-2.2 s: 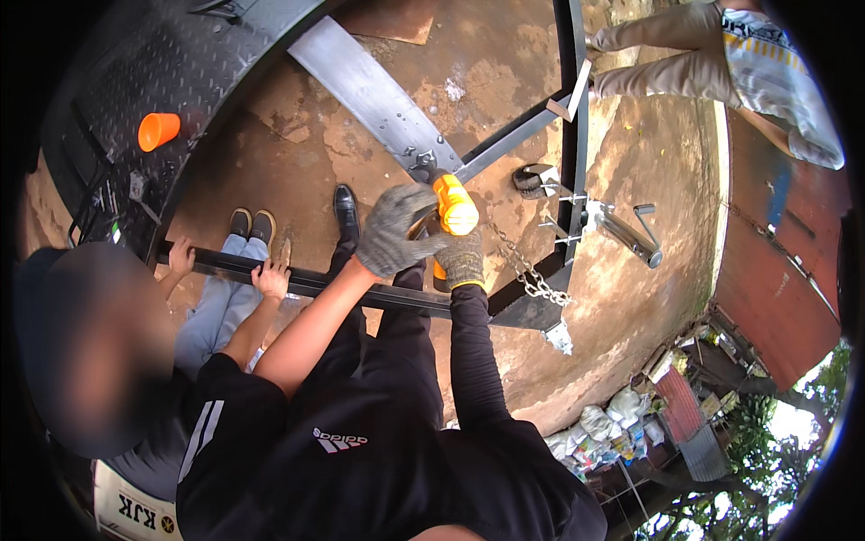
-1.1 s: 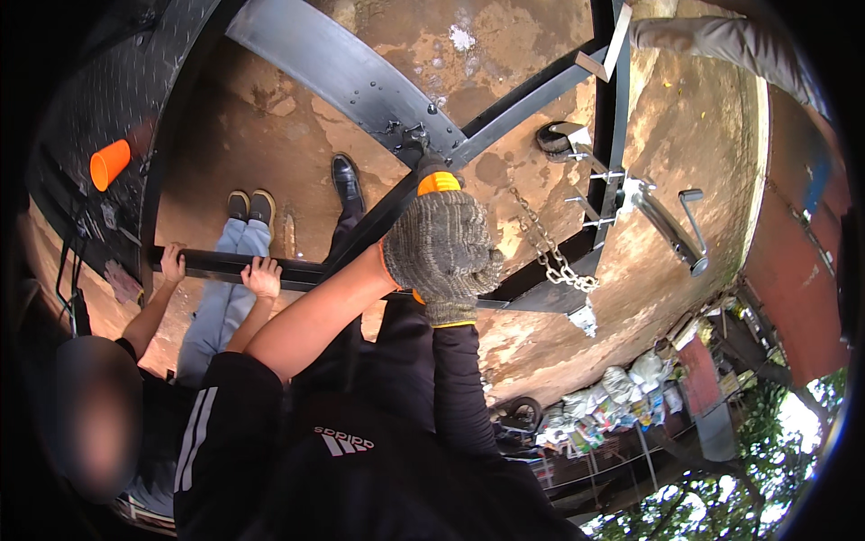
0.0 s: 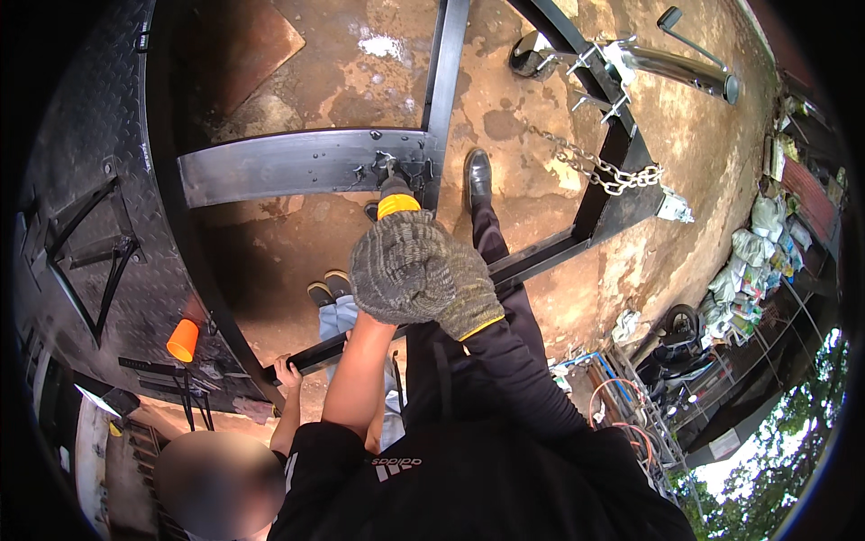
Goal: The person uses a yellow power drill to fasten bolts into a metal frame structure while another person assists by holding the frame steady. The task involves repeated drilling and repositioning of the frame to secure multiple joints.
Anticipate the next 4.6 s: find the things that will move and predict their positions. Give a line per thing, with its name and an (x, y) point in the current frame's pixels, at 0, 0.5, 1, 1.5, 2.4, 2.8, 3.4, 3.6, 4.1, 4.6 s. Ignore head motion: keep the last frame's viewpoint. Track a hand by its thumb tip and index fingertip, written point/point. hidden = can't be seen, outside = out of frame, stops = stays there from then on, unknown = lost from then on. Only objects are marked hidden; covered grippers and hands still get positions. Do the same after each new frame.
yellow power drill: (400, 216) (391, 255) (385, 210) (379, 220) (431, 201) (438, 214) (428, 242) (417, 223) (399, 208) (397, 209)
left hand: (405, 260)/(410, 235) (406, 268)/(400, 247) (330, 306)/(326, 294) (354, 312)/(348, 302) (358, 452)/(360, 450) (402, 401)/(398, 397) (443, 242)/(422, 229) (463, 233)/(453, 219) (446, 227)/(439, 201) (453, 243)/(440, 212)
right hand: (411, 269)/(430, 228) (397, 272)/(407, 244) (403, 240)/(403, 218) (421, 240)/(426, 218) (459, 208)/(442, 183) (461, 225)/(454, 199) (445, 251)/(444, 215) (450, 252)/(443, 211) (464, 282)/(461, 239) (436, 274)/(435, 232)

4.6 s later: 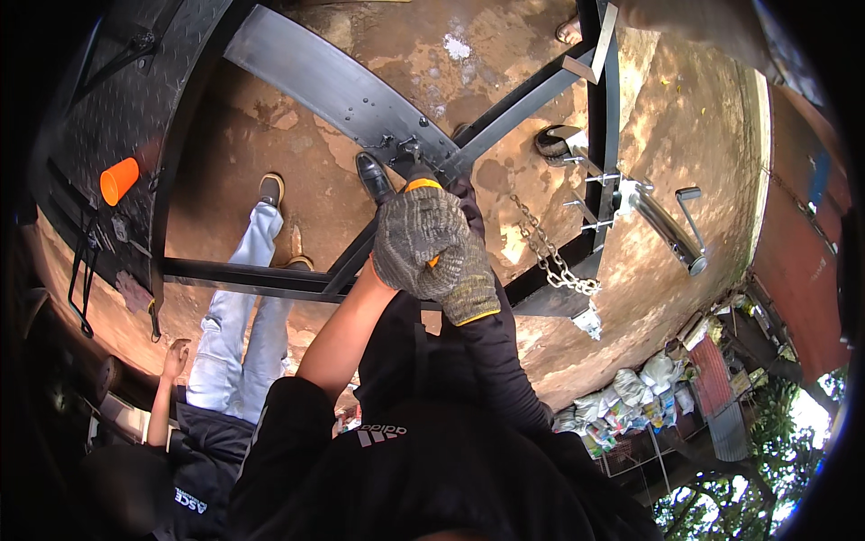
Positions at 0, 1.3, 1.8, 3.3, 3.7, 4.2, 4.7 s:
left hand: (456, 252)/(465, 224) (438, 249)/(448, 230) (433, 244)/(445, 215) (433, 240)/(442, 222) (430, 241)/(440, 221) (406, 228)/(422, 210) (412, 235)/(422, 214)

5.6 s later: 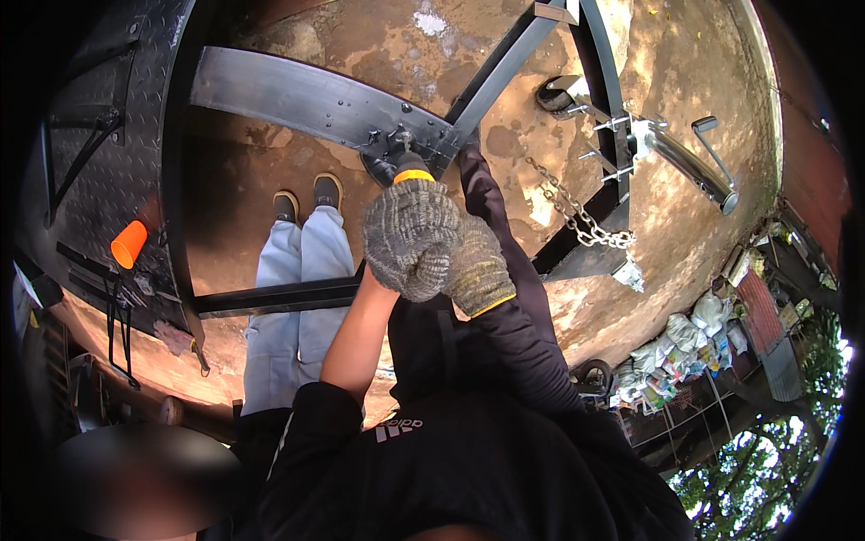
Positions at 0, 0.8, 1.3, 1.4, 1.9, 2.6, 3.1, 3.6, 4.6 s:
yellow power drill: (412, 183) (412, 180) (411, 181) (417, 179) (440, 212) (466, 186) (466, 194) (469, 193) (468, 208)
left hand: (427, 226)/(433, 202) (437, 229)/(446, 203) (444, 232)/(450, 202) (448, 230)/(452, 203) (274, 228)/(280, 214) (345, 165)/(345, 152) (408, 170)/(409, 155) (398, 186)/(393, 173) (425, 177)/(418, 158)
right hand: (424, 248)/(437, 216) (425, 245)/(440, 208) (421, 242)/(429, 211) (426, 240)/(435, 210) (432, 238)/(450, 214) (446, 227)/(471, 194) (445, 229)/(476, 202) (452, 229)/(467, 207) (453, 251)/(465, 214)

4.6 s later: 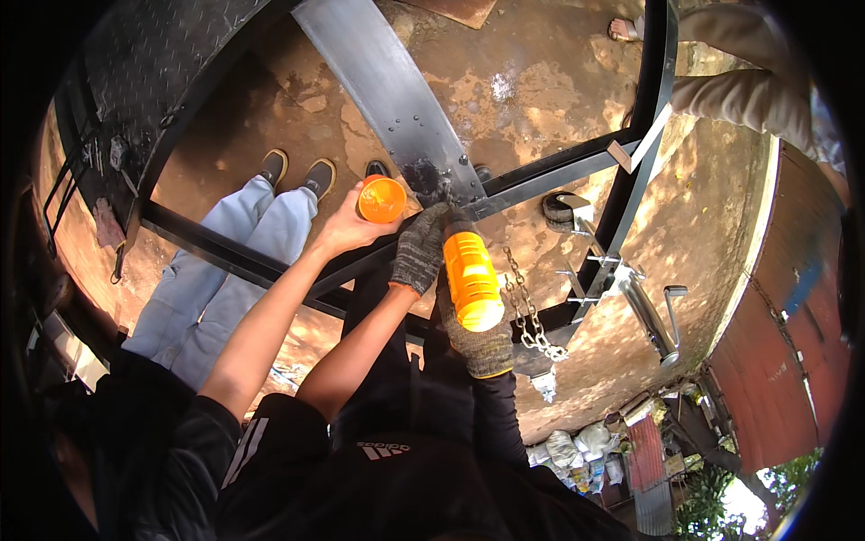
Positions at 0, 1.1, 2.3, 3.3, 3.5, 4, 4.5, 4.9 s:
yellow power drill: (470, 277) (472, 281) (460, 251) (459, 242) (454, 244) stops
left hand: (444, 230)/(446, 209) (467, 282)/(468, 249) (482, 303)/(498, 280) (476, 292)/(491, 273) (465, 297)/(485, 278) (446, 290)/(460, 268) stops
right hand: (445, 309)/(470, 283) (445, 314)/(469, 284) (433, 326)/(463, 281) (426, 309)/(466, 268) (424, 305)/(459, 269) (437, 299)/(456, 272) stops

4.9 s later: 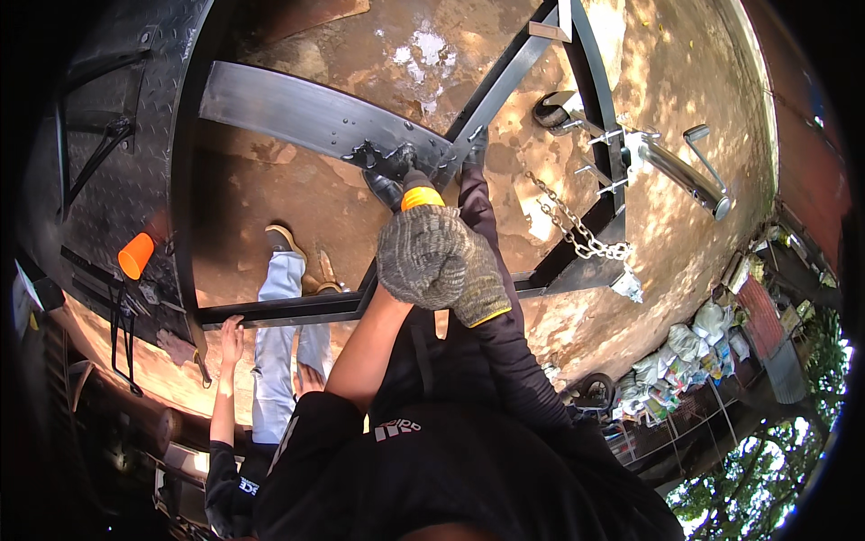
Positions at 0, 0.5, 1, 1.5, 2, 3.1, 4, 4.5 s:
yellow power drill: (422, 203) (415, 198) (415, 199) (420, 197) (420, 197) (422, 198) (478, 238) (568, 267)
left hand: (442, 248)/(442, 224) (434, 241)/(432, 218) (433, 241)/(434, 220) (437, 240)/(438, 215) (441, 237)/(440, 216) (442, 242)/(442, 215) (468, 251)/(465, 220) (405, 215)/(396, 190)
right hand: (430, 259)/(438, 229) (429, 257)/(433, 232) (436, 262)/(441, 237) (438, 263)/(442, 233) (440, 260)/(447, 232) (443, 263)/(447, 233) (461, 265)/(475, 241) (535, 288)/(539, 272)

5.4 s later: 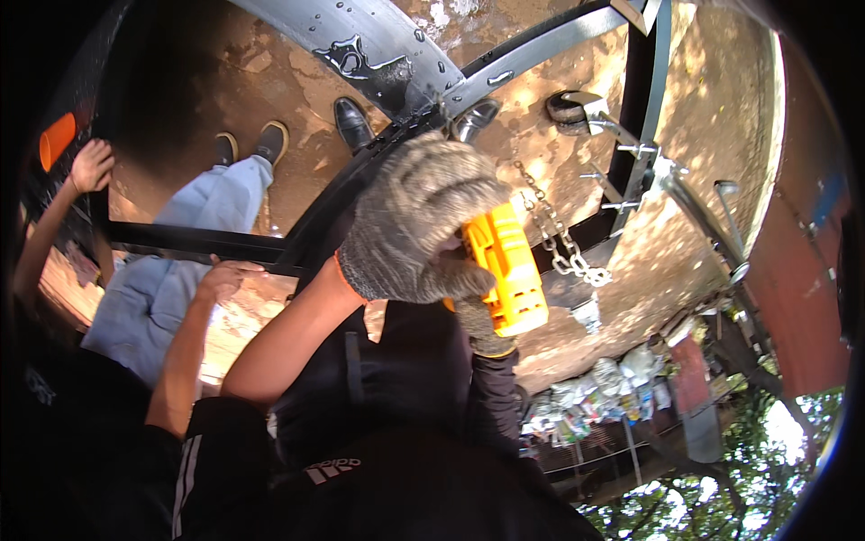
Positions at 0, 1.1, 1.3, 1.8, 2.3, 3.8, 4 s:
yellow power drill: (497, 260) (503, 221) (509, 230) (487, 221) (503, 221) (403, 121) (407, 122)
left hand: (501, 270)/(502, 192) (531, 272)/(526, 202) (528, 287)/(524, 208) (527, 285)/(523, 204) (513, 276)/(516, 183) (439, 184)/(467, 140) (439, 198)/(464, 154)
right hand: (467, 288)/(472, 270) (458, 261)/(471, 228) (462, 272)/(471, 239) unknown

